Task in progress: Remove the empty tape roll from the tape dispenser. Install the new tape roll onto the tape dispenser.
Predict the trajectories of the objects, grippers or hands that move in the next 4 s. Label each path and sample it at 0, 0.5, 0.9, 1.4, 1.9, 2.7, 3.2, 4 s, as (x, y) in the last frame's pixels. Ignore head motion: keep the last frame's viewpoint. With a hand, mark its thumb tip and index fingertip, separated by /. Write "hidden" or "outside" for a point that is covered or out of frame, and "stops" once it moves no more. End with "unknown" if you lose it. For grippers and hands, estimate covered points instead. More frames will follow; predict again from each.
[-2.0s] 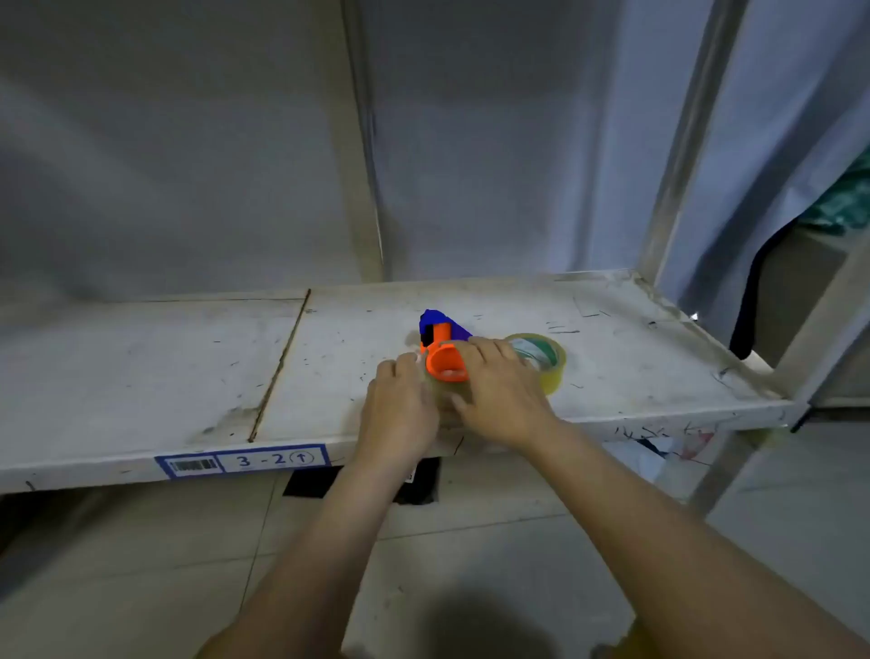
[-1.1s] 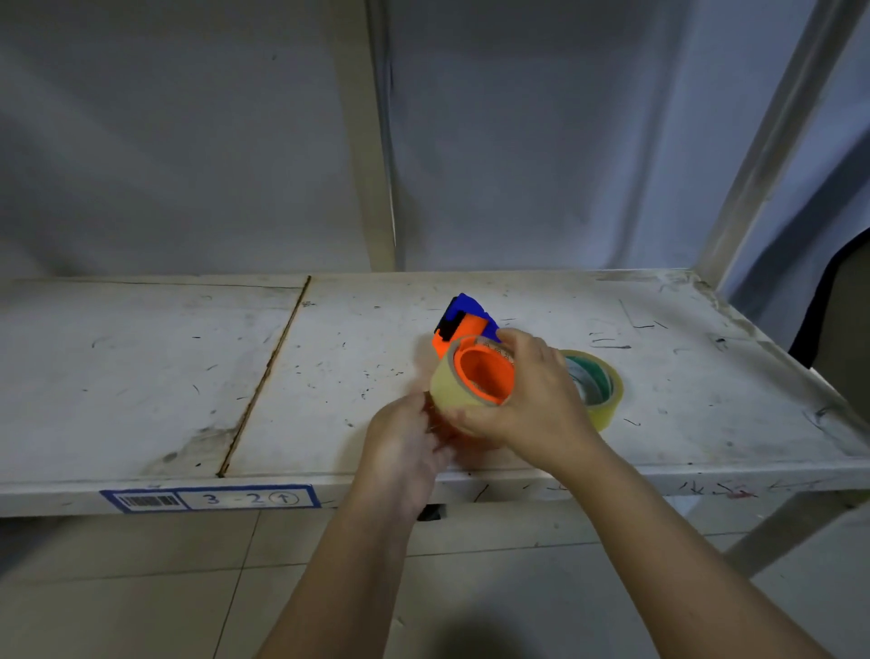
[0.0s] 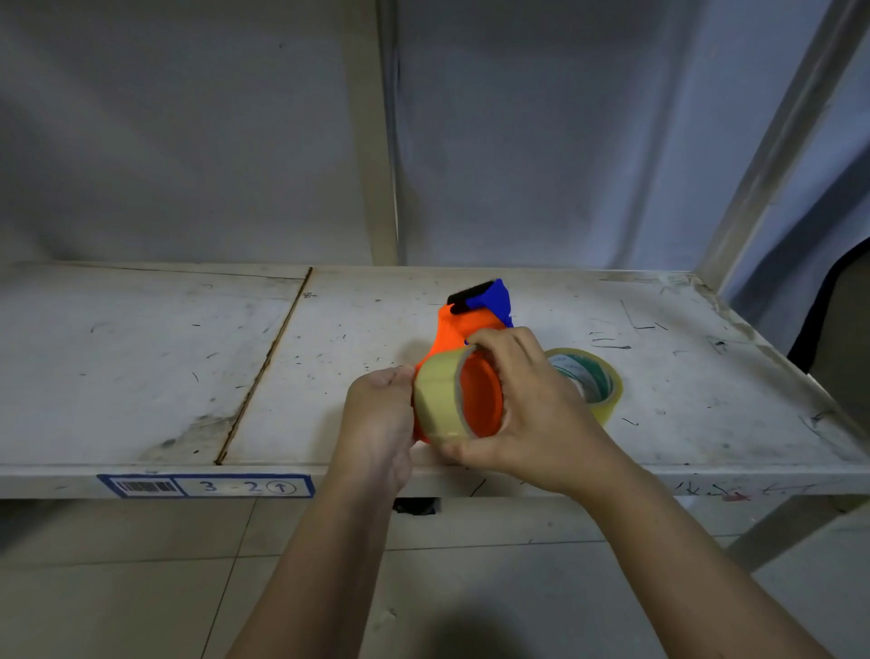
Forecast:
orange and blue tape dispenser: (470, 340) (441, 359) (441, 367) (464, 373) (452, 378) (452, 335) (449, 332) (461, 334)
pale used tape roll: (457, 395) (449, 395) (667, 338) (660, 388) (677, 392) stops
full yellow tape roll: (583, 385) (583, 385) (583, 385) (583, 385) (570, 388) (507, 341) (493, 352) (492, 362)
left hand: (411, 365)/(440, 372) (374, 370)/(393, 374) (379, 380)/(400, 380) (406, 384)/(408, 382) (395, 382)/(398, 379) (421, 343)/(441, 341) (410, 343)/(433, 340) (419, 346)/(443, 343)
right hand: (442, 449)/(463, 345) (434, 452)/(439, 336) (626, 336)/(706, 298) (614, 387)/(673, 357) (584, 406)/(566, 408) (517, 341)/(512, 338) (499, 351)/(498, 347) (490, 350)/(518, 299)

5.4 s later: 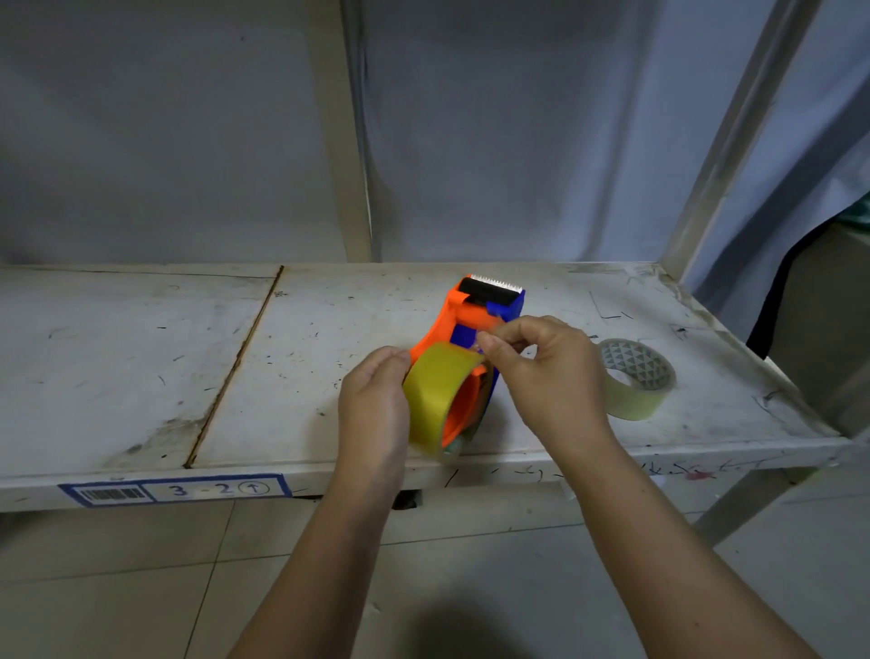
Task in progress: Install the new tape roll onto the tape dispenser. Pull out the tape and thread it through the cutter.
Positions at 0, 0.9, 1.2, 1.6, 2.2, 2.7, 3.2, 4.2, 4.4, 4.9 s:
orange and blue tape dispenser: (466, 342) (439, 391) (441, 395) (439, 391) (435, 391) (436, 395) (426, 384) (428, 357) (421, 359) (424, 369)
full yellow tape roll: (446, 394) (437, 399) (429, 403) (413, 395) (403, 394) (404, 396) (382, 416) (407, 394) (404, 399) (415, 412)
left hand: (403, 355)/(424, 376) (444, 407)/(408, 375) (439, 404)/(410, 382) (440, 413)/(411, 358) (429, 409)/(401, 356) (436, 409)/(403, 358) (421, 406)/(386, 350) (430, 379)/(398, 336) (422, 380)/(395, 341) (416, 387)/(403, 359)
right hand: (480, 331)/(486, 351) (447, 378)/(444, 393) (455, 381)/(454, 397) (475, 351)/(478, 370) (527, 331)/(539, 341) (544, 331)/(556, 335) (513, 355)/(509, 352) (463, 381)/(459, 380) (492, 357)/(500, 318) (482, 349)/(477, 349)

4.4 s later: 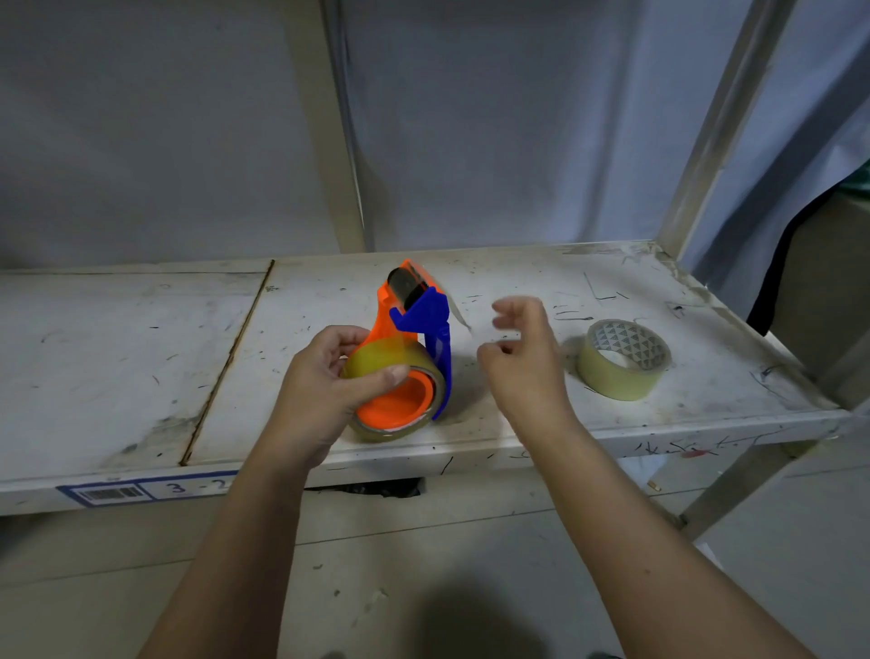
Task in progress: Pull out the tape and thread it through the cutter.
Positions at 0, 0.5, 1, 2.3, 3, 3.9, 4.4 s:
orange and blue tape dispenser: (408, 348) (413, 358) (408, 357) (415, 353) (466, 354) (476, 354) (475, 355)
pale used tape roll: (623, 359) (623, 359) (623, 359) (623, 359) (623, 359) (624, 350) (605, 348)
full yellow tape roll: (393, 389) (405, 401) (406, 400) (411, 397) (464, 391) (473, 388) (471, 389)
left hand: (409, 369)/(383, 331) (405, 377)/(392, 349) (404, 368)/(391, 347) (410, 360)/(406, 351) (432, 352)/(442, 333) (463, 347)/(450, 314) (464, 349)/(446, 313)
right hand: (482, 344)/(489, 304) (471, 336)/(467, 336) (457, 362)/(429, 349) (425, 355)/(436, 299) (494, 334)/(485, 347) (617, 370)/(609, 358) (597, 362)/(587, 348)

